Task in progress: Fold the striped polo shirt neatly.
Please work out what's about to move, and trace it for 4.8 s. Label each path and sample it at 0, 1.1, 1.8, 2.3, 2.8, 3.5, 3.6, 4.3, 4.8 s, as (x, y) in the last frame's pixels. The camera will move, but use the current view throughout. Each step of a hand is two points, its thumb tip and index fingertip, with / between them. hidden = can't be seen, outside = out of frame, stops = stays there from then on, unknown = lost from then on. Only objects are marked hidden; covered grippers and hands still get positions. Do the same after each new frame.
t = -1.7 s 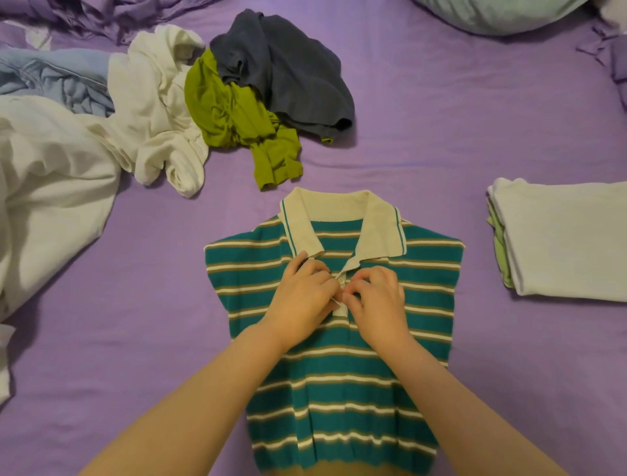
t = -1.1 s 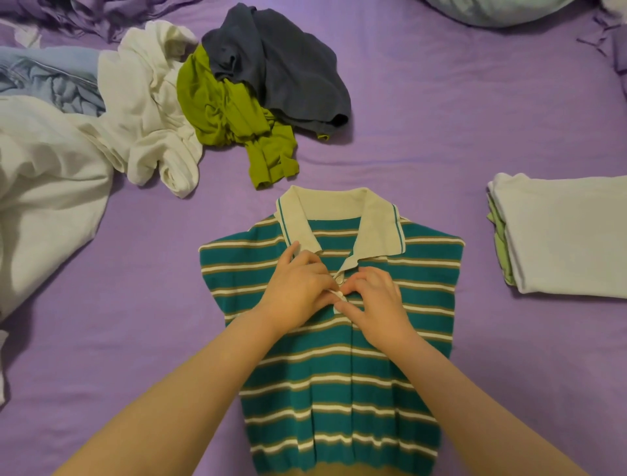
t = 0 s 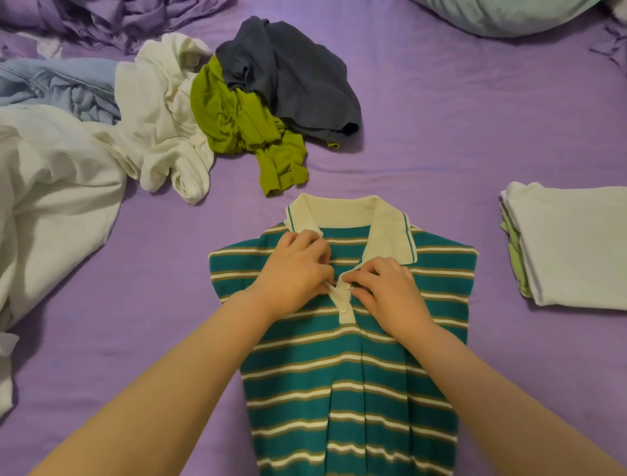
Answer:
left hand: (332, 285)/(331, 276) (339, 283)/(339, 279) (341, 280)/(337, 271) (345, 282)/(340, 270) (341, 279)/(344, 271) (312, 250)/(336, 231) (317, 246)/(328, 232) (246, 259)/(242, 242) (309, 339)/(313, 303)
right hand: (350, 283)/(340, 270) (339, 284)/(336, 279) (336, 282)/(334, 275) (341, 278)/(337, 273) (344, 275)/(341, 273) (360, 258)/(345, 247) (357, 256)/(353, 251) (443, 262)/(441, 235) (430, 338)/(416, 292)

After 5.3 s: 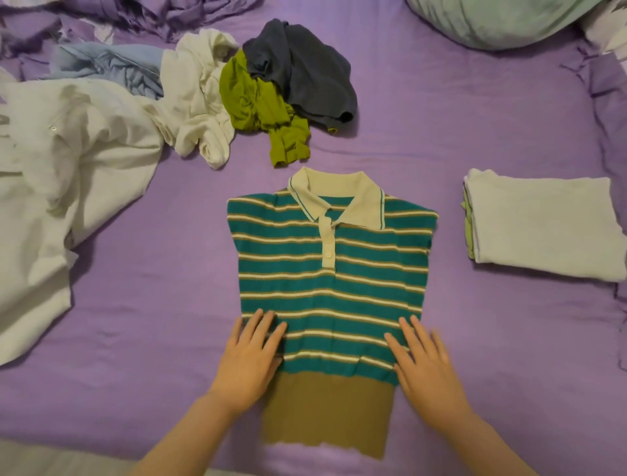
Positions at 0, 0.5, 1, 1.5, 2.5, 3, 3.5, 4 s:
teal striped polo shirt: (331, 304) (328, 301) (326, 279) (333, 257) (330, 238) (324, 231) (329, 232) (288, 234)
left hand: (278, 355)/(277, 336) (264, 417)/(290, 401) (284, 321)/(279, 317) (266, 247)/(254, 257) (315, 237)/(312, 215) (416, 296)/(402, 277) (416, 264)/(401, 271) (251, 251)/(251, 254)
right hand: (402, 355)/(394, 341) (378, 429)/(349, 410) (375, 322)/(371, 323) (411, 253)/(412, 258) (351, 230)/(353, 211) (391, 234)/(388, 198) (400, 206)/(401, 187) (256, 187)/(268, 180)

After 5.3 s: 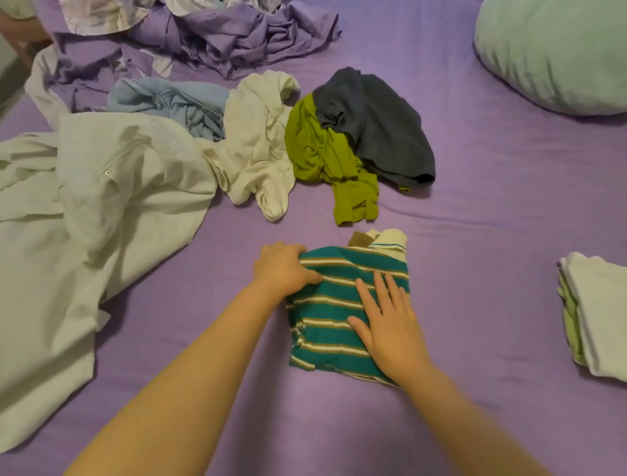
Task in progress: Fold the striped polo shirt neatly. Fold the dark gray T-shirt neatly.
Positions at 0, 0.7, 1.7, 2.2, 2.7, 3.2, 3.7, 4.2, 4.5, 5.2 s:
teal striped polo shirt: (350, 309) (356, 309) outside outside outside (608, 292) stops
dark gray T-shirt: (377, 126) (377, 126) (377, 126) (377, 126) (377, 126) (377, 126) (377, 126) (372, 126) (391, 109) hidden
olive green garment: (328, 157) (328, 157) (328, 157) (328, 157) (328, 157) (328, 157) (328, 157) (328, 157) (347, 146) (293, 250)
left hand: (322, 273)/(307, 258) (321, 272)/(316, 277) outside/(620, 278) outside outside/(614, 309) (461, 296)/(436, 279) (329, 188)/(318, 183) (342, 126)/(352, 118) (369, 93)/(368, 98) unknown
right hand: (348, 314)/(359, 276) (387, 301)/(393, 271) outside outside outside (494, 283)/(485, 264) (380, 180)/(383, 179) (412, 169)/(408, 157) (428, 118)/(419, 116) unknown

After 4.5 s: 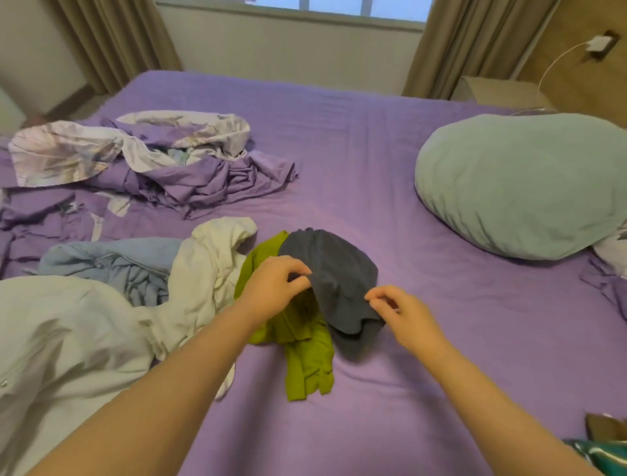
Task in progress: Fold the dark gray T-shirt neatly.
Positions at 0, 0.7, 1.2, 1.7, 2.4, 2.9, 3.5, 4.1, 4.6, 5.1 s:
olive green garment: (294, 324) (235, 433) stops

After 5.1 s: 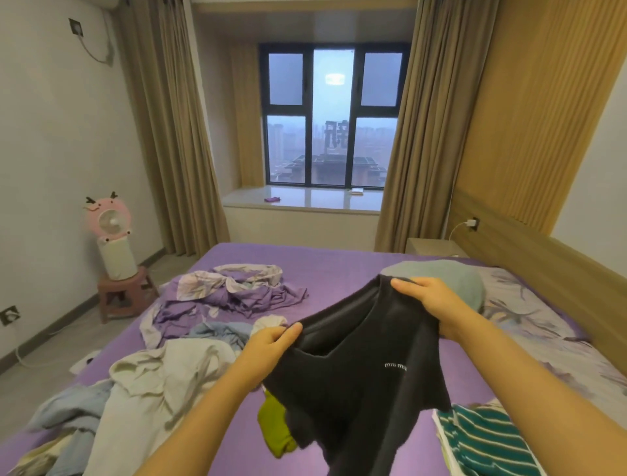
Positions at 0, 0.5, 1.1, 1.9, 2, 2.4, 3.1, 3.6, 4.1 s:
dark gray T-shirt: (361, 378) (345, 407) outside outside outside outside outside outside outside
left hand: (302, 323)/(295, 347) (296, 324)/(290, 324) (300, 414)/(298, 407) (301, 429)/(300, 432) (305, 426)/(303, 428) (305, 423)/(297, 424) (381, 460)/(380, 436) (395, 466)/(381, 432) outside/(351, 463)
right hand: (390, 279)/(386, 287) (420, 312)/(416, 317) (485, 430)/(503, 466) (387, 438)/(388, 444) (382, 440)/(385, 446) (382, 438)/(386, 446) (392, 466)/(394, 464) (409, 472)/(419, 447) (371, 470)/(381, 451)

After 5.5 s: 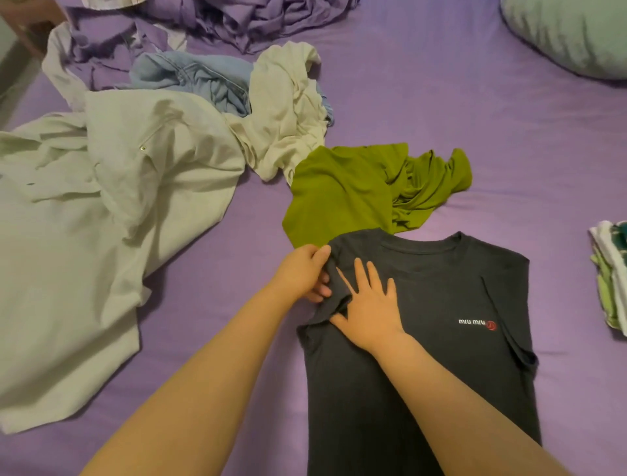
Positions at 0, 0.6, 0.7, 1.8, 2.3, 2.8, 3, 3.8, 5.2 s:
dark gray T-shirt: (421, 353) (418, 372) (418, 382) (419, 410) (422, 388) (417, 364) (419, 365) (424, 332) (419, 315)
left hand: (327, 246)/(329, 260) (367, 301)/(349, 258) (369, 302)/(352, 262) outside outside outside/(397, 397) (367, 409)/(388, 356) (357, 258)/(363, 256) (382, 238)/(378, 232)
right hand: (326, 306)/(336, 262) (403, 345)/(411, 306) (405, 355)/(415, 314) outside outside (474, 463)/(461, 409) (481, 417)/(472, 403) (523, 326)/(530, 328) (511, 250)/(514, 254)

